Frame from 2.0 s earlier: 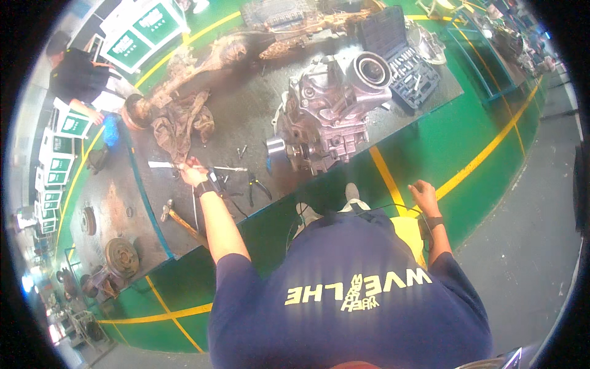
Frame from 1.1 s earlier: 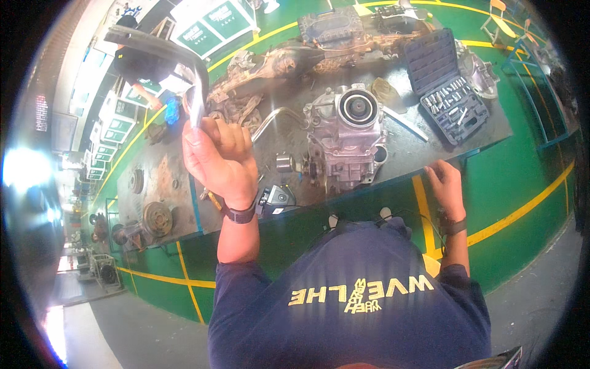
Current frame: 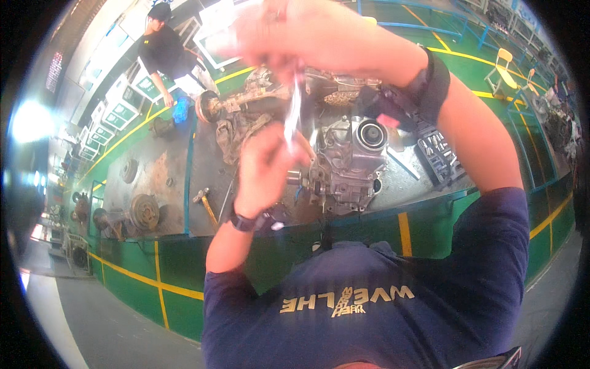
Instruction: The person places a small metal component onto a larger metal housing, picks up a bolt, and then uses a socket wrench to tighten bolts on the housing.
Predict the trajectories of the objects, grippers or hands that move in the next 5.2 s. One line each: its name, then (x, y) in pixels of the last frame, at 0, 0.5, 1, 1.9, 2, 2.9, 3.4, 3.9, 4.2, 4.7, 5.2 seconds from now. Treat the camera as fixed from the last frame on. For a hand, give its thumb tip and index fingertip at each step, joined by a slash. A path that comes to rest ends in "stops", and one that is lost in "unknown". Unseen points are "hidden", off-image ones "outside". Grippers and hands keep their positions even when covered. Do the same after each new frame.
chrome speed-handle socket wrench: (293, 125) (298, 98) (284, 107) (281, 94) (322, 68) (267, 83) (309, 106) (295, 109) (310, 134) (338, 184) (279, 120)
left hand: (299, 144)/(297, 149) (218, 147)/(224, 140) (304, 156)/(302, 154) (305, 154)/(308, 152) (302, 154)/(305, 153) (307, 152)/(311, 153) (302, 152)/(307, 152) (301, 148)/(305, 150) (303, 151)/(306, 153) stops
right hand: (216, 38)/(254, 66) (252, 24)/(272, 53) (254, 11)/(246, 25) outside/(258, 13) outside outside/(307, 13) (275, 5)/(293, 22) (337, 85)/(310, 79) (272, 39)/(300, 76) (325, 86)/(351, 103) (340, 75)/(370, 84)

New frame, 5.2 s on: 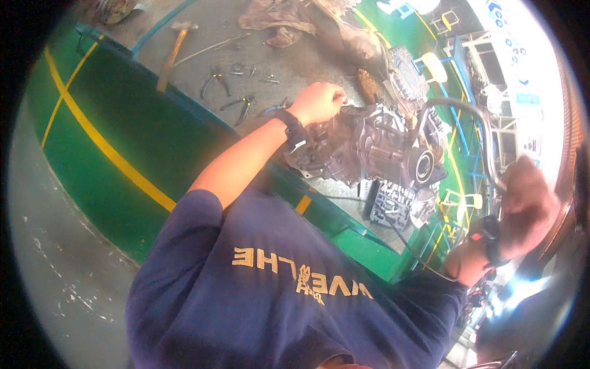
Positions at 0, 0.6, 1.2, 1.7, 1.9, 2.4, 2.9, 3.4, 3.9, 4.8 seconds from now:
chrome speed-handle socket wrench: (444, 101) (450, 95) (489, 148) (492, 157) (471, 157) (483, 160) (486, 157) (489, 153) (488, 166) (492, 119)
left hand: (341, 98)/(340, 102) (342, 100)/(342, 102) (470, 179)/(471, 150) (471, 157)/(466, 143) (454, 176)/(442, 161) (471, 185)/(470, 172) (445, 142)/(450, 131) (452, 134)/(448, 131) (458, 181)/(454, 173) (451, 86)/(451, 96)
right hand: (545, 223)/(517, 203) (539, 209)/(528, 177) (526, 157)/(524, 144) (513, 125)/(497, 125) (530, 147)/(516, 153) (536, 106)/(511, 110) (539, 194)/(509, 169) (530, 244)/(514, 236) (564, 129)/(540, 153) (567, 177)/(538, 171)

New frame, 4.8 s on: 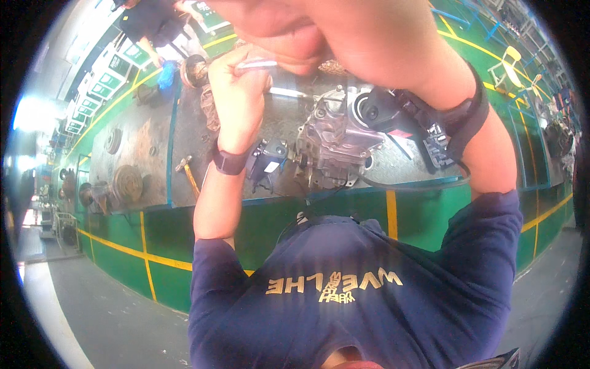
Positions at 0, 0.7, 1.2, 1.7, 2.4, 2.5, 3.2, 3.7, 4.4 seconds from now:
chrome speed-handle socket wrench: (247, 68) (241, 82) hidden hidden (350, 91) (340, 74) (266, 25) (251, 26) (245, 29)
left hand: (263, 61)/(269, 68) (272, 73)/(279, 77) (310, 48)/(317, 43) (363, 73)/(370, 66) (331, 27)/(330, 17) (317, 24)/(317, 15) (284, 21)/(300, 17) (285, 24)/(282, 35) (288, 27)/(294, 27)
right hand: outside/(255, 34) (156, 6)/(267, 31) (162, 72)/(204, 126) (172, 15)/(205, 53) unknown

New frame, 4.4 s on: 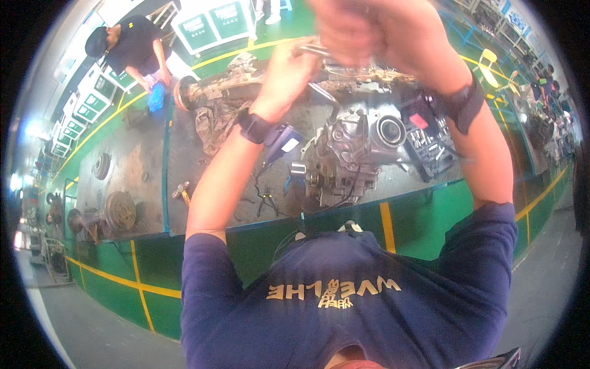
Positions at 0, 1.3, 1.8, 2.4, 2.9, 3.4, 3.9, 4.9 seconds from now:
chrome speed-handle socket wrench: (304, 52) hidden (295, 36) (352, 65) (404, 104) (328, 32) (377, 82) (351, 68)
left hand: (325, 53)/(328, 54) (345, 72)/(325, 56) (277, 120)/(272, 121) (300, 144)/(297, 144) (307, 144)/(303, 144) (298, 142)/(296, 143) (342, 98)/(328, 84) (375, 70)/(363, 78)
right hand: outside/(381, 19) (340, 19)/(363, 55) outside outside outside outside outside/(361, 13) outside/(410, 10)

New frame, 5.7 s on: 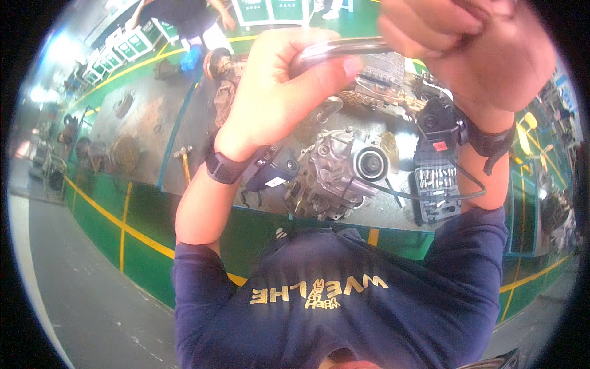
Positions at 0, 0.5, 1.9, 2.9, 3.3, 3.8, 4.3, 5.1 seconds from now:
chrome speed-handle socket wrench: (302, 61) (358, 74) (388, 89) (372, 98) (370, 90) (367, 81) (365, 73) (438, 51)
left hand: (353, 73)/(359, 63) (357, 83)/(370, 76) (316, 93)/(319, 75) (271, 144)/(270, 139) (292, 152)/(291, 152) (283, 154)/(282, 155) (283, 155)/(285, 155) (462, 62)/(451, 36)

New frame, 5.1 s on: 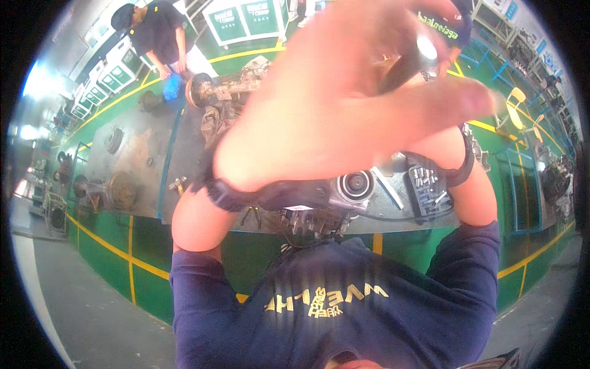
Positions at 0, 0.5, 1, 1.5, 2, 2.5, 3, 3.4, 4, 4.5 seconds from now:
chrome speed-handle socket wrench: (406, 66) (383, 97) (362, 124) (348, 142) (335, 159) (316, 154) (341, 67) (299, 89) (307, 92) (322, 147)
left hand: (430, 84)/(416, 50) (483, 41)/(446, 85) outside/(333, 82) (439, 21)/(422, 82) outside/(361, 30) outside/(313, 7) (395, 5)/(368, 29) (403, 5)/(370, 23) (407, 1)/(383, 24) outside/(372, 29)
right hand: (342, 104)/(348, 78) (299, 193)/(281, 174) (336, 147)/(337, 152) (279, 107)/(276, 112) (291, 193)/(292, 190) (307, 181)/(293, 179) (317, 80)/(305, 93) (249, 129)/(246, 133) (259, 118)/(254, 127) (281, 171)/(276, 170)

